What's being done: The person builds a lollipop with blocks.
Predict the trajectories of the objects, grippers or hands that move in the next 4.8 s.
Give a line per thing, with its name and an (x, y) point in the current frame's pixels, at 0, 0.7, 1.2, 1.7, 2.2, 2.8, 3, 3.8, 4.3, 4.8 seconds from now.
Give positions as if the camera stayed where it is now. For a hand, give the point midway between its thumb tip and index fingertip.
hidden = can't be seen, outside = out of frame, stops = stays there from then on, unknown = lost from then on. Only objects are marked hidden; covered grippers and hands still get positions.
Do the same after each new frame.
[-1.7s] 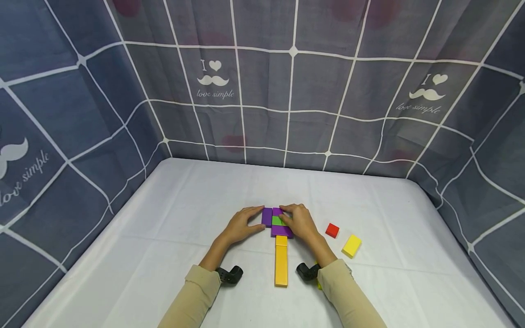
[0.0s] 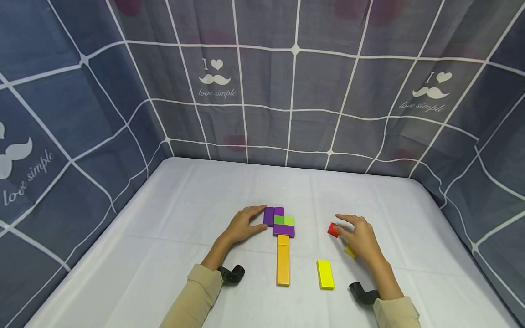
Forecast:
small red cube: (334, 230) (334, 229) (332, 229) (323, 225) (306, 212) (292, 209) stops
right hand: (336, 224) (337, 232) (334, 232) (324, 227) (307, 213) (291, 210) stops

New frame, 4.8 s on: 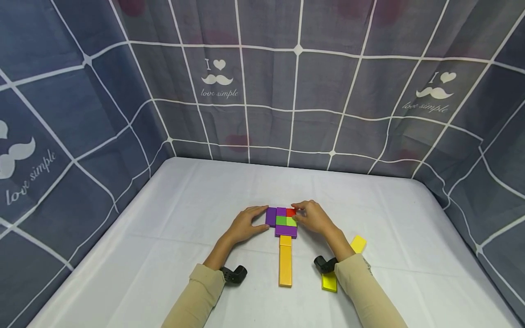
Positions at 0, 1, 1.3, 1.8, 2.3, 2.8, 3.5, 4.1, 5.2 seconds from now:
lemon-yellow rectangular block: (329, 278) (329, 278) (329, 278) (329, 278) (329, 278) (329, 276) (326, 280) (319, 268) (306, 215)
right hand: (291, 213) (310, 216) (321, 228) (336, 255) (335, 274) (332, 279) (328, 283) (322, 272) (308, 217)

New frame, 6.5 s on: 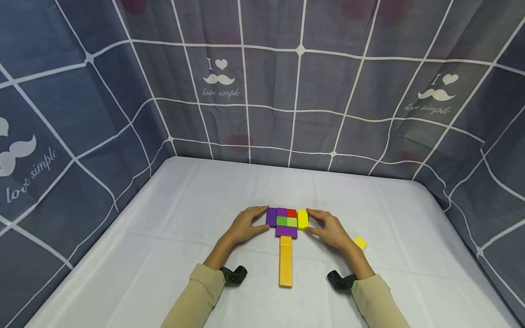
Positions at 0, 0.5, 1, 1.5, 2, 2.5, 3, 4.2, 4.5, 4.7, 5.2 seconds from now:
golden-yellow rectangular block: (360, 243) (360, 243) (360, 243) (360, 243) (360, 243) (357, 246) (345, 234) (338, 222) (320, 208) (309, 200) (294, 203)
right hand: (305, 221) (304, 222) (305, 221) (328, 224) (356, 240) (355, 245) (345, 236) (341, 224) (322, 210) (311, 202) (296, 203)

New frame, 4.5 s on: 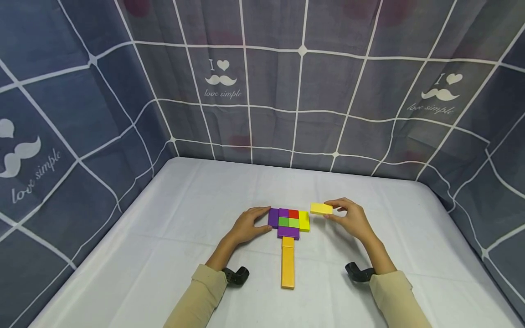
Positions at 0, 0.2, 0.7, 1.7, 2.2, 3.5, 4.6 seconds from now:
golden-yellow rectangular block: (322, 210) (311, 201) (296, 204) (293, 206) stops
right hand: (324, 211) (313, 203) (298, 204) (297, 207) stops

